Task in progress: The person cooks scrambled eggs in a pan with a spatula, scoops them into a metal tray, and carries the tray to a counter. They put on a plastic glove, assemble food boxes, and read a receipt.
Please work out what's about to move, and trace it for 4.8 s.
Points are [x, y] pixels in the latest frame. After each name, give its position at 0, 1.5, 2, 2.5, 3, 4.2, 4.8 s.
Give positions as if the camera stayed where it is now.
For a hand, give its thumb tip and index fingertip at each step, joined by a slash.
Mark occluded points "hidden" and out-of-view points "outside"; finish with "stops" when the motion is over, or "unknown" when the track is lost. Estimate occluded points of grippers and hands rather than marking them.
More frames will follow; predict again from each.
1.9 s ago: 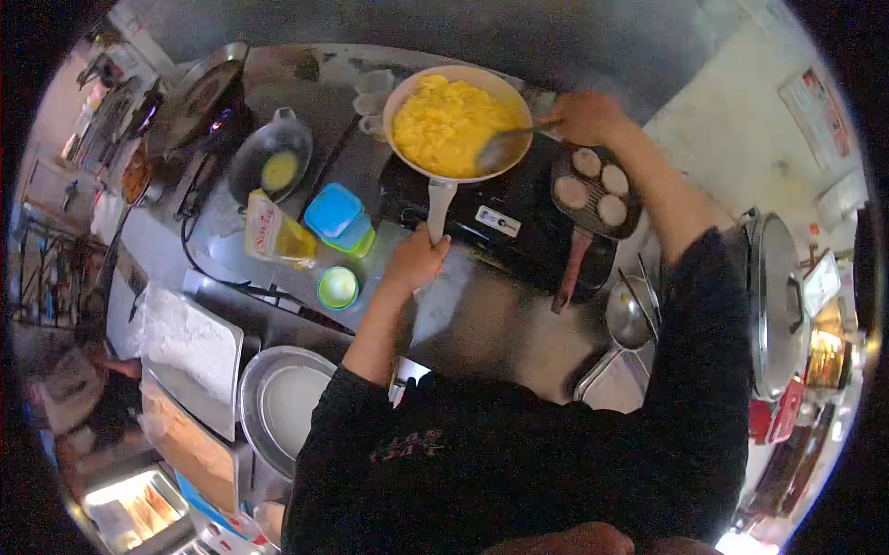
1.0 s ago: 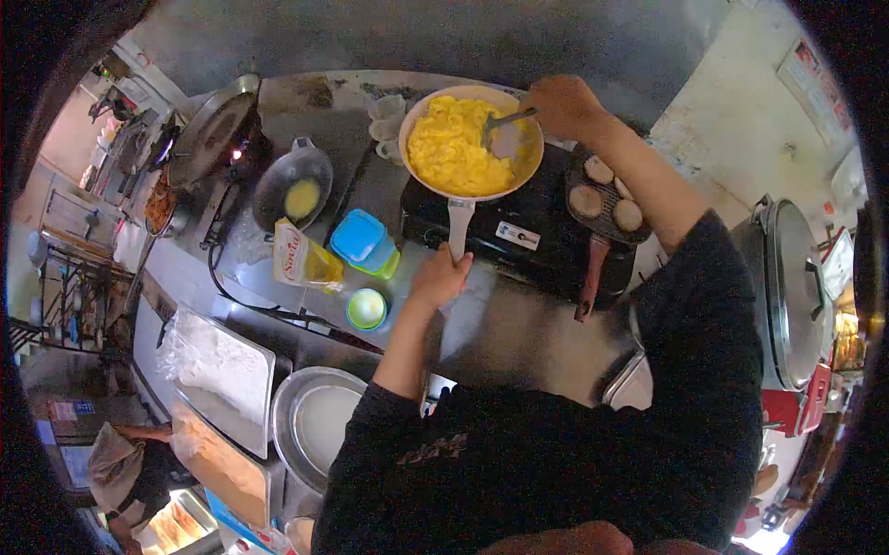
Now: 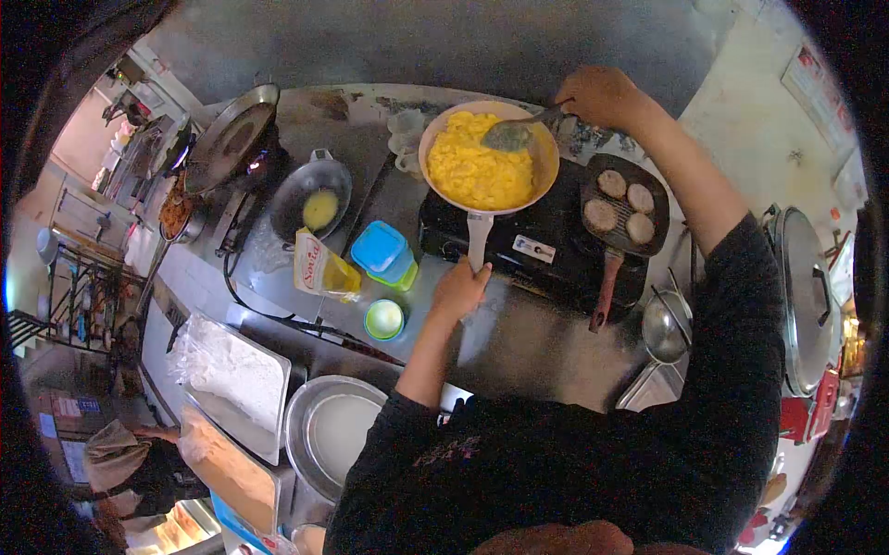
dark grey spatula: [533, 121] [513, 152] [488, 168] [470, 181] [546, 131] [535, 164] [526, 186]
left hand: [488, 267]/[474, 271] [490, 266]/[474, 272] [495, 267]/[479, 275] [498, 269]/[482, 274] [500, 267]/[483, 273] [500, 266]/[490, 275] [501, 269]/[495, 274]
right hand: [569, 108]/[561, 103] [549, 152]/[552, 144] [512, 173]/[516, 171] [490, 172]/[495, 149] [568, 126]/[580, 114] [560, 186]/[563, 185] [559, 171]/[554, 167]

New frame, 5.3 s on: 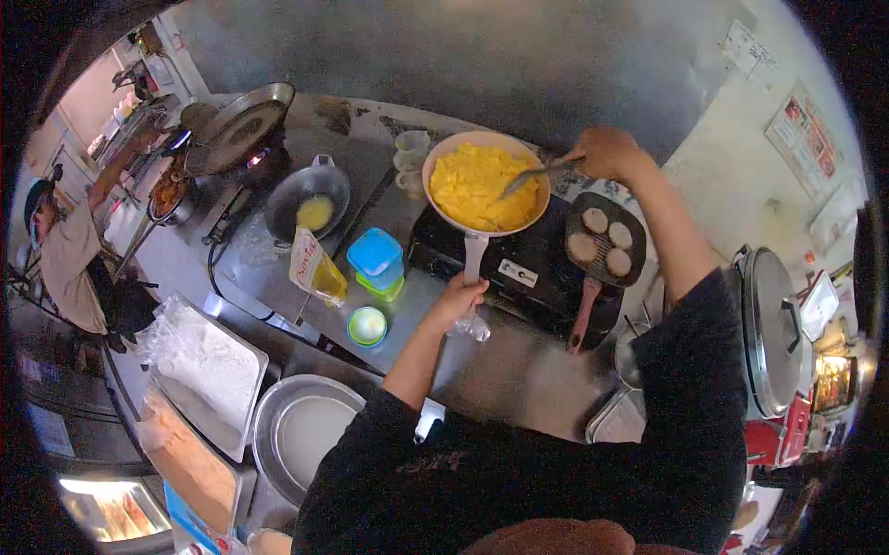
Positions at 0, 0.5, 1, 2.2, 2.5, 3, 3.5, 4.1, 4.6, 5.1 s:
beige frying pan: [485, 183] [491, 185] [492, 184] [491, 183] [491, 184] [488, 184] [485, 183] [487, 180] [488, 183] [502, 190]
dark grey spatula: [538, 172] [510, 179] [508, 175] [501, 180] [497, 199] [480, 190] [543, 159] [481, 206] [508, 205] [529, 174]
yellow scrambled eggs: [481, 187] [484, 185] [479, 183] [478, 185] [481, 185] [466, 177] [481, 185] [487, 186] [483, 191] [491, 198]
right hand: [579, 171]/[584, 159] [547, 182]/[538, 175] [543, 180]/[529, 174] [523, 210]/[527, 206] [518, 230]/[518, 225] [500, 195]/[504, 193] [563, 154]/[569, 146] [506, 242]/[503, 228] [544, 231]/[549, 230] [547, 194]/[546, 191]

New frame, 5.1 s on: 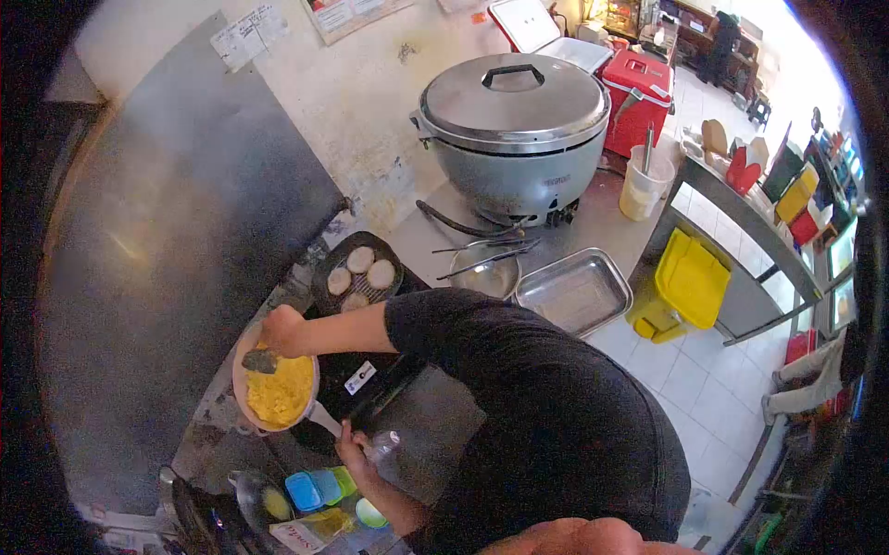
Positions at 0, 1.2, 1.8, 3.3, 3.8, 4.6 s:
beige frying pan: [275, 375] [263, 383] [259, 388] [284, 363] [286, 368] [291, 391]
dark grey spatula: [261, 357] [279, 389] [245, 366] [316, 361] [341, 358] [612, 325]
crumpled clear plastic glove: [382, 444] [376, 444] [375, 446] [376, 428] [363, 460] [377, 512]
yellow scrambled eggs: [279, 387] [274, 380] [277, 384] [289, 379] [291, 382] [302, 396]
left hand: [344, 423]/[347, 431] [344, 419]/[348, 428] [341, 419]/[346, 427] [330, 411]/[347, 407] [333, 428]/[338, 437] [354, 486]/[349, 472]
right hand: [281, 348]/[281, 344] [310, 375]/[298, 374] [257, 345]/[253, 339] [349, 373]/[342, 363] [386, 358]/[381, 369] [649, 326]/[642, 316]

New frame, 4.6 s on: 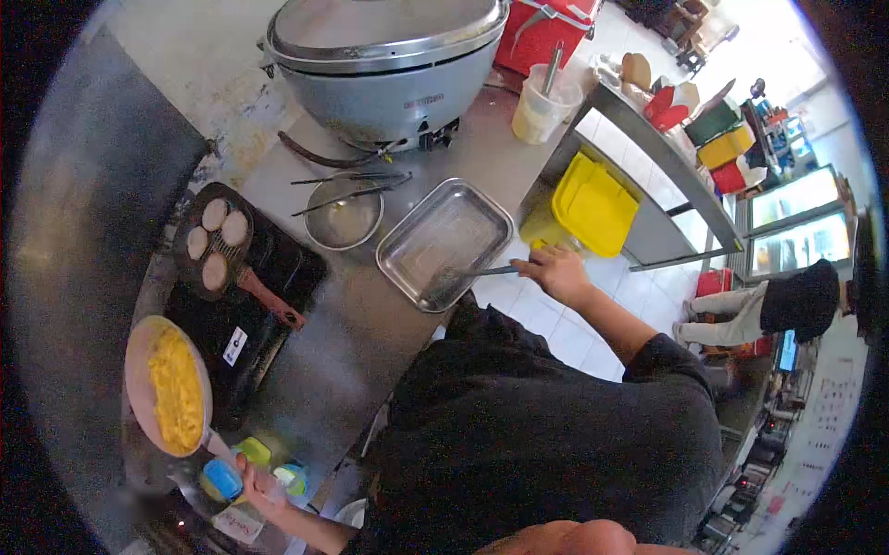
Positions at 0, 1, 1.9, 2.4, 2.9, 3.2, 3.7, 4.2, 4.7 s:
beige frying pan: [168, 386] [286, 292] [430, 257] [421, 243] [434, 240] [441, 238] [442, 240] [442, 237] [441, 232]
dark grey spatula: [479, 273] [504, 206] [511, 201] [506, 195] [483, 165] [489, 192] [492, 205] [483, 207] [493, 202]
crumpled clear plastic glove: [278, 490] [461, 475] [593, 371] [583, 354] [599, 350] [606, 341] hidden hidden hidden
yellow scrambled eggs: [176, 390] [287, 317] [423, 279] [428, 254] [446, 245] stops
left hand: [249, 468]/[242, 454] [437, 455]/[399, 449] [567, 345]/[551, 355] [552, 329]/[539, 342] [562, 325]/[557, 341] [569, 318]/[568, 334] [574, 319]/[571, 332] [580, 314]/[574, 327] [581, 318]/[578, 326]
right hand: [526, 275]/[517, 263] [547, 219]/[543, 210] [559, 204]/[549, 200] [550, 198]/[541, 193] [528, 160]/[509, 153] [536, 177]/[513, 174] [528, 178]/[505, 180] [534, 190]/[506, 189] [537, 176]/[511, 178]

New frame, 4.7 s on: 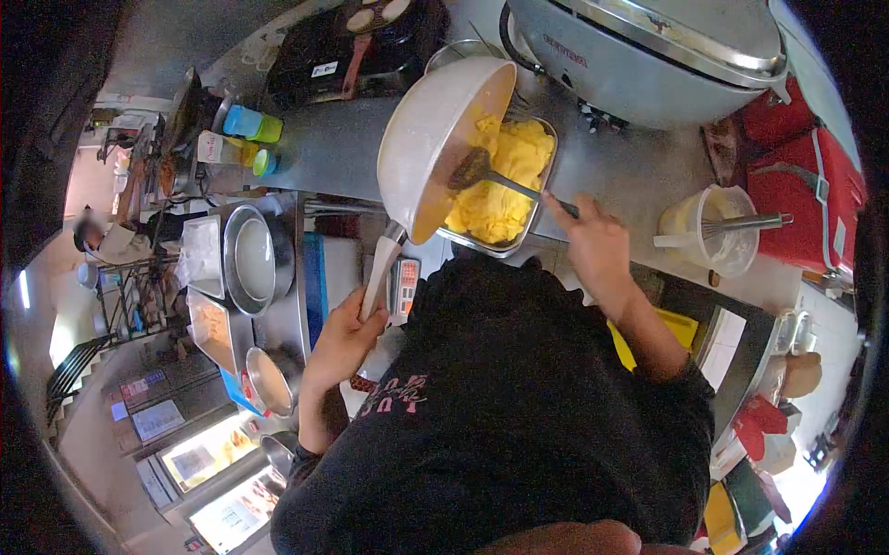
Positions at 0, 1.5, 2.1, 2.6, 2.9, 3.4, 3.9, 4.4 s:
beige frying pan: [440, 144] [266, 68] [272, 46] [278, 40] stops
dark grey spatula: [510, 185] [538, 188] [416, 155] [438, 157] [475, 192] [590, 212] [621, 215] [614, 217]
crumpled clear plastic glove: hidden [266, 220] [280, 115] [286, 119] [310, 159] [406, 190] [417, 186] [408, 161]
left hand: [385, 309]/[382, 311] [245, 173]/[255, 168] [265, 94]/[268, 91] [264, 94]/[278, 92] [300, 140]/[304, 141] [433, 150]/[441, 161] [443, 147]/[446, 158] [431, 115]/[437, 128]
right hand: [576, 230]/[552, 196] [577, 256]/[581, 232] [439, 221]/[443, 222] [441, 230]/[441, 231] [471, 254]/[478, 259] [593, 249]/[582, 253] [623, 251]/[613, 260] [526, 252]/[524, 250]

